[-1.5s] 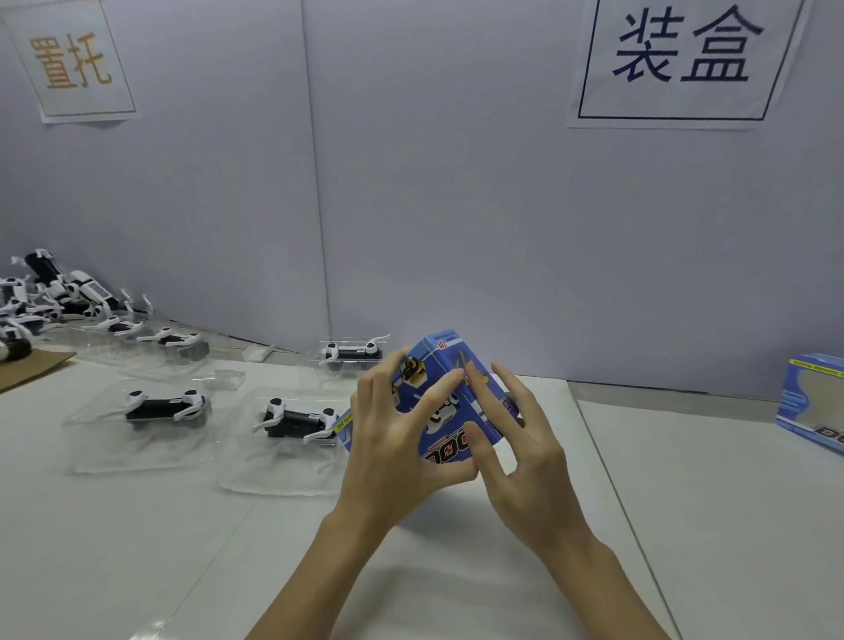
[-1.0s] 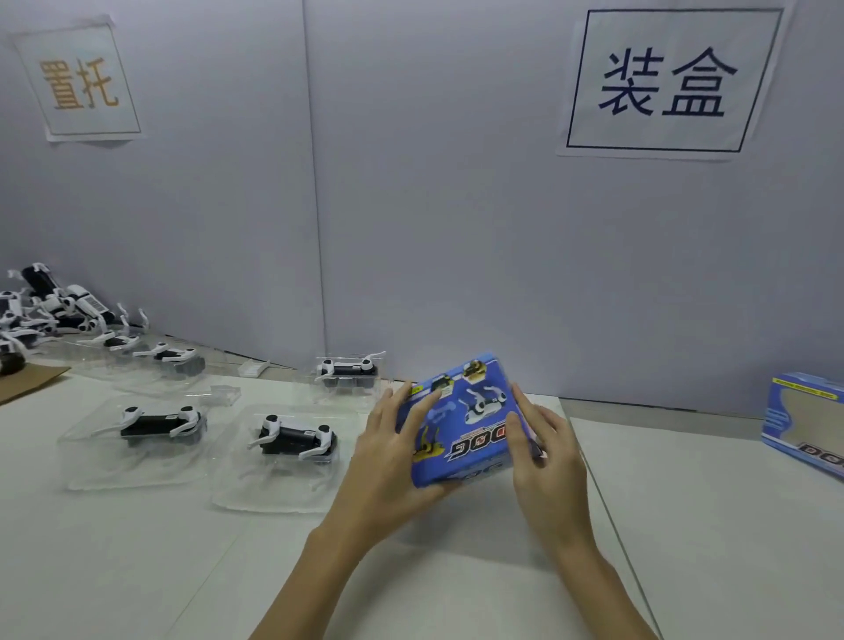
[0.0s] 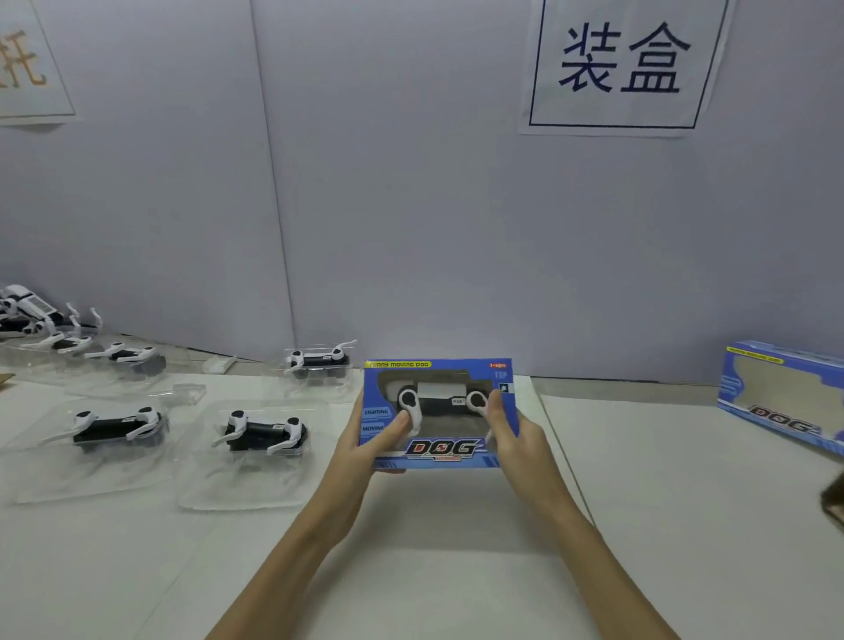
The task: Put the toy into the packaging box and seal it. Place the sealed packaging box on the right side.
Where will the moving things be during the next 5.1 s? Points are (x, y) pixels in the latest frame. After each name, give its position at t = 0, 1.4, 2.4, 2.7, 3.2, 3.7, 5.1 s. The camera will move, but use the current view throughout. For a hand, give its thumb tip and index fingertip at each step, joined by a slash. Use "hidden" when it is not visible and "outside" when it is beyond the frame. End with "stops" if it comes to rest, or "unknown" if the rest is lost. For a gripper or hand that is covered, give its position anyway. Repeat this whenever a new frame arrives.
blue DOG toy box: (785, 393) (826, 391) (547, 396) (482, 392) (524, 429) (481, 469) (488, 514)
left hand: (409, 416)/(404, 388) (457, 474)/(460, 471) (440, 463)/(446, 445) (461, 457)/(423, 387) (500, 499)/(487, 429) (446, 444)/(427, 387) (426, 404)/(436, 426)
right hand: (493, 394)/(478, 422) (699, 383)/(709, 348) (509, 421)/(514, 376) (476, 429)/(465, 383) (531, 415)/(557, 379) (495, 432)/(505, 383) (503, 416)/(498, 440)

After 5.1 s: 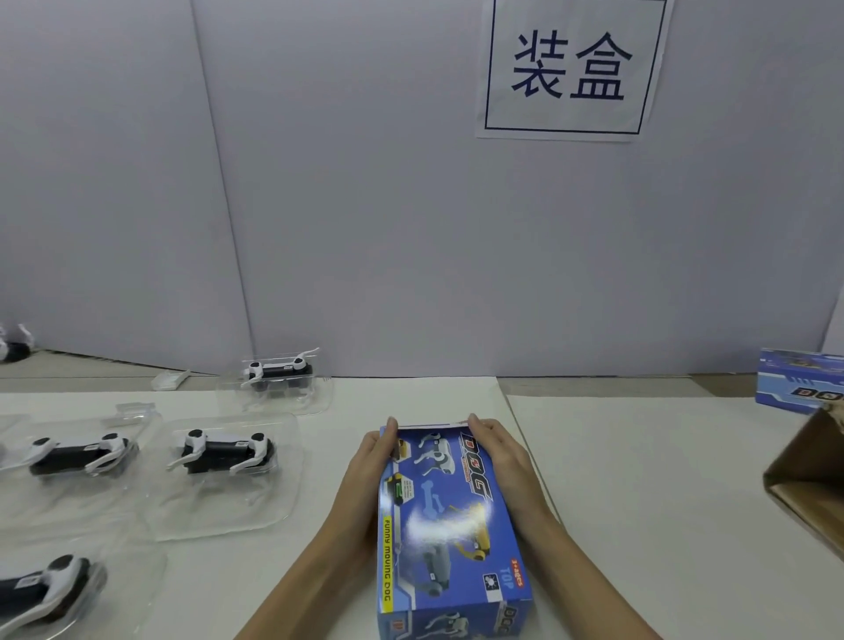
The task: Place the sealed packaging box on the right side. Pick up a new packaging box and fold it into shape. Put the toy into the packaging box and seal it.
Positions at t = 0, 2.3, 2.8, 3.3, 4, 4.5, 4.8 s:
blue DOG toy box: (448, 528) (391, 442) (367, 419) (348, 391) (367, 375) (370, 392) (367, 393)
toy dog in clear tray: (224, 457) (358, 337) (500, 382) (468, 455) (451, 421) (456, 419) (460, 416)
left hand: (389, 413)/(399, 435) (424, 483)/(421, 432) (404, 470)/(393, 435) (320, 401)/(330, 377) (356, 429)/(363, 384) (344, 425)/(360, 387) (359, 425)/(372, 395)
right hand: (468, 420)/(464, 444) (344, 326)/(365, 306) (495, 393)/(498, 375) (462, 435)/(442, 438) (439, 419)/(458, 376) (448, 417)/(474, 371) (451, 419)/(474, 375)

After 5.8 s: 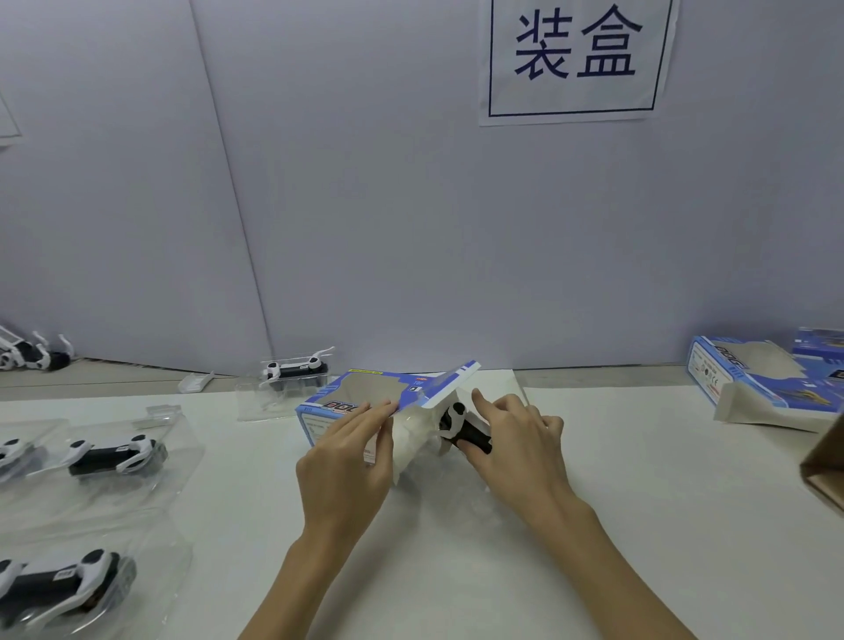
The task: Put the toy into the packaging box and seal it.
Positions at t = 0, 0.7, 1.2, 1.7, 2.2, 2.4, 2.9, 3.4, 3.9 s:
blue DOG toy box: (376, 410) (383, 408) (396, 411) (427, 422) (437, 424) (454, 407) (430, 455) (441, 470) (441, 466)
toy dog in clear tray: (468, 430) (452, 452) (442, 458) (423, 408) (446, 424) (456, 406) (415, 383) (437, 401) hidden
left hand: (385, 433)/(397, 407) (392, 431)/(406, 414) (386, 436)/(398, 426) (435, 454)/(433, 426) (400, 427)/(398, 393) (460, 476)/(397, 372) (388, 405)/(360, 358) (413, 420)/(410, 387) (418, 408)/(410, 374)
right hand: (458, 429)/(474, 382) (516, 440)/(485, 396) (475, 477)/(471, 421) (470, 433)/(477, 419) (470, 390)/(475, 405) (496, 374)/(519, 415) (460, 387)/(474, 344) (490, 376)/(458, 375) (493, 379)/(472, 362)

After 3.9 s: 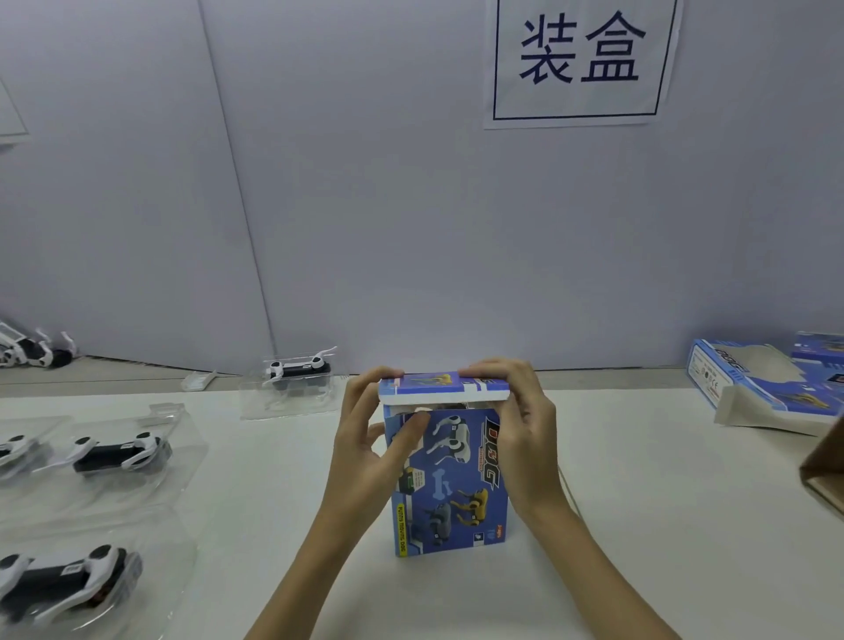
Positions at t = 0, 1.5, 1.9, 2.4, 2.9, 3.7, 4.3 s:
blue DOG toy box: (446, 465) (383, 439) (383, 437) (380, 433) (376, 436) (365, 437) (352, 431)
left hand: (424, 407)/(416, 374) (450, 485)/(389, 371) (447, 481)/(415, 390) (454, 486)/(432, 403) (454, 478)/(432, 415) (446, 465)/(422, 417) (435, 450)/(399, 399)
right hand: (497, 380)/(476, 363) (441, 404)/(452, 374) (431, 415)/(439, 358) (447, 410)/(444, 358) (433, 418)/(433, 363) (424, 421)/(421, 365) (424, 419)/(417, 372)

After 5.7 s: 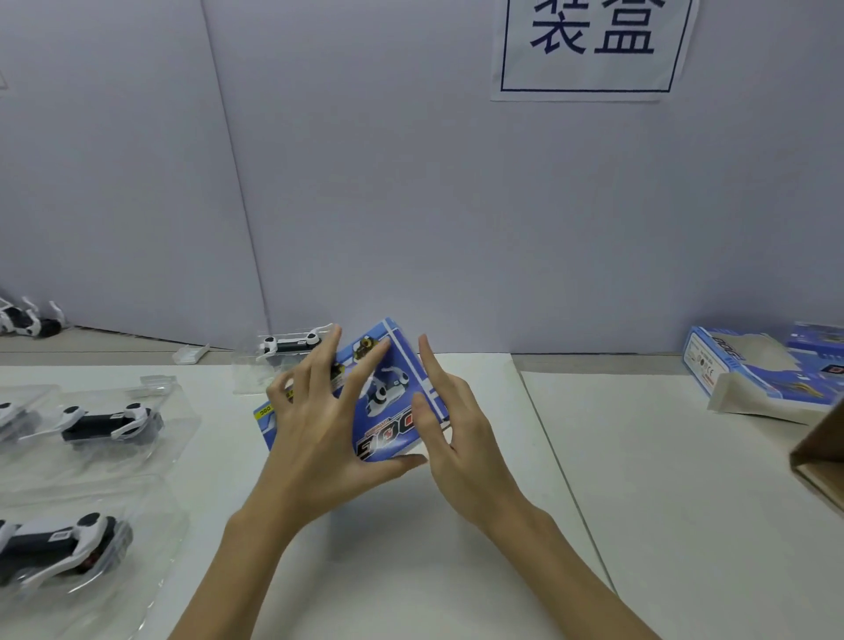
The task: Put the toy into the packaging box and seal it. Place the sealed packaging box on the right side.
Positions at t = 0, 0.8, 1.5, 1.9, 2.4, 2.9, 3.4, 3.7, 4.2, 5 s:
blue DOG toy box: (356, 402) (367, 399) (395, 398) (403, 407) (438, 396) outside hidden hidden hidden hidden
blue DOG toy box: (760, 372) (760, 372) (760, 372) (760, 372) (760, 372) (760, 372) (760, 372) (729, 367) (485, 390) (446, 408)
toy dog in clear tray: hidden hidden (398, 410) (409, 404) (445, 384) outside hidden hidden hidden hidden
left hand: (423, 444)/(381, 341) (423, 438)/(390, 347) (312, 353)/(342, 367) (374, 396)/(370, 375) (320, 377)/(350, 378) (348, 394)/(379, 417) (361, 406)/(385, 431) (364, 406)/(387, 430) (352, 395)/(372, 400) (431, 415)/(366, 335)
right hand: (410, 399)/(423, 339) (418, 401)/(423, 354) (431, 395)/(454, 350) (460, 387)/(451, 416) (514, 356)/(510, 401) (680, 330)/(690, 327) (672, 402)/(691, 398) (658, 388)/(666, 381) (571, 373)/(567, 366) (464, 385)/(491, 322)

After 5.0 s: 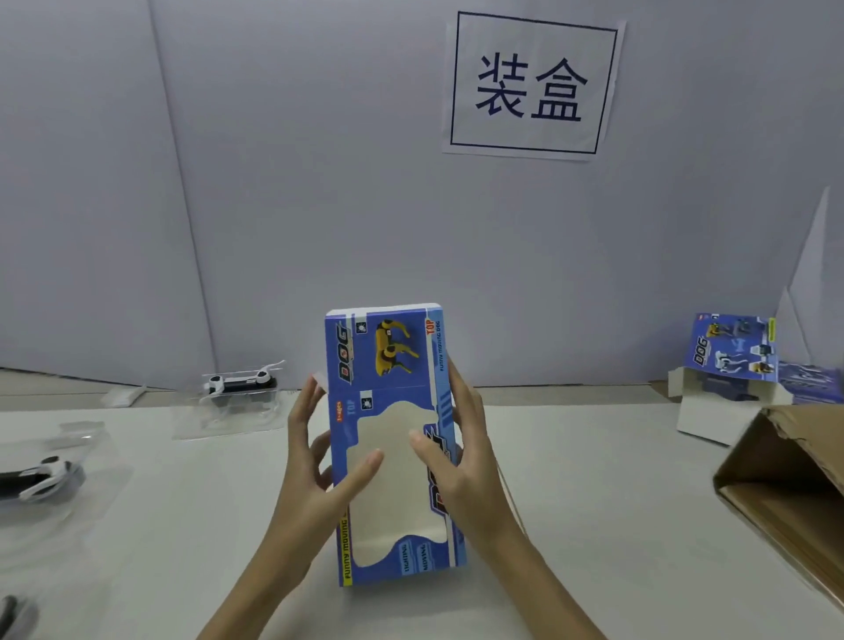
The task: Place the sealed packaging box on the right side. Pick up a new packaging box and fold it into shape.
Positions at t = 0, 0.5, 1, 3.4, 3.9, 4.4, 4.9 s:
blue DOG toy box: (396, 455) (405, 481) (344, 441) (292, 452) (260, 452) (249, 440) (266, 444)
toy dog in clear tray: (8, 615) (8, 615) (8, 615) (339, 391) (423, 435) (387, 496) (375, 474)
left hand: (383, 459)/(318, 378) (401, 464)/(361, 403) (403, 469)/(345, 385) (352, 490)/(338, 448) (313, 480)/(315, 435) (272, 403)/(275, 422) (297, 419)/(309, 426)
right hand: (416, 427)/(442, 363) (446, 402)/(435, 393) (373, 446)/(422, 381) (390, 399)/(395, 381) (433, 442)/(410, 443) (388, 477)/(370, 459) (394, 453)/(400, 421)

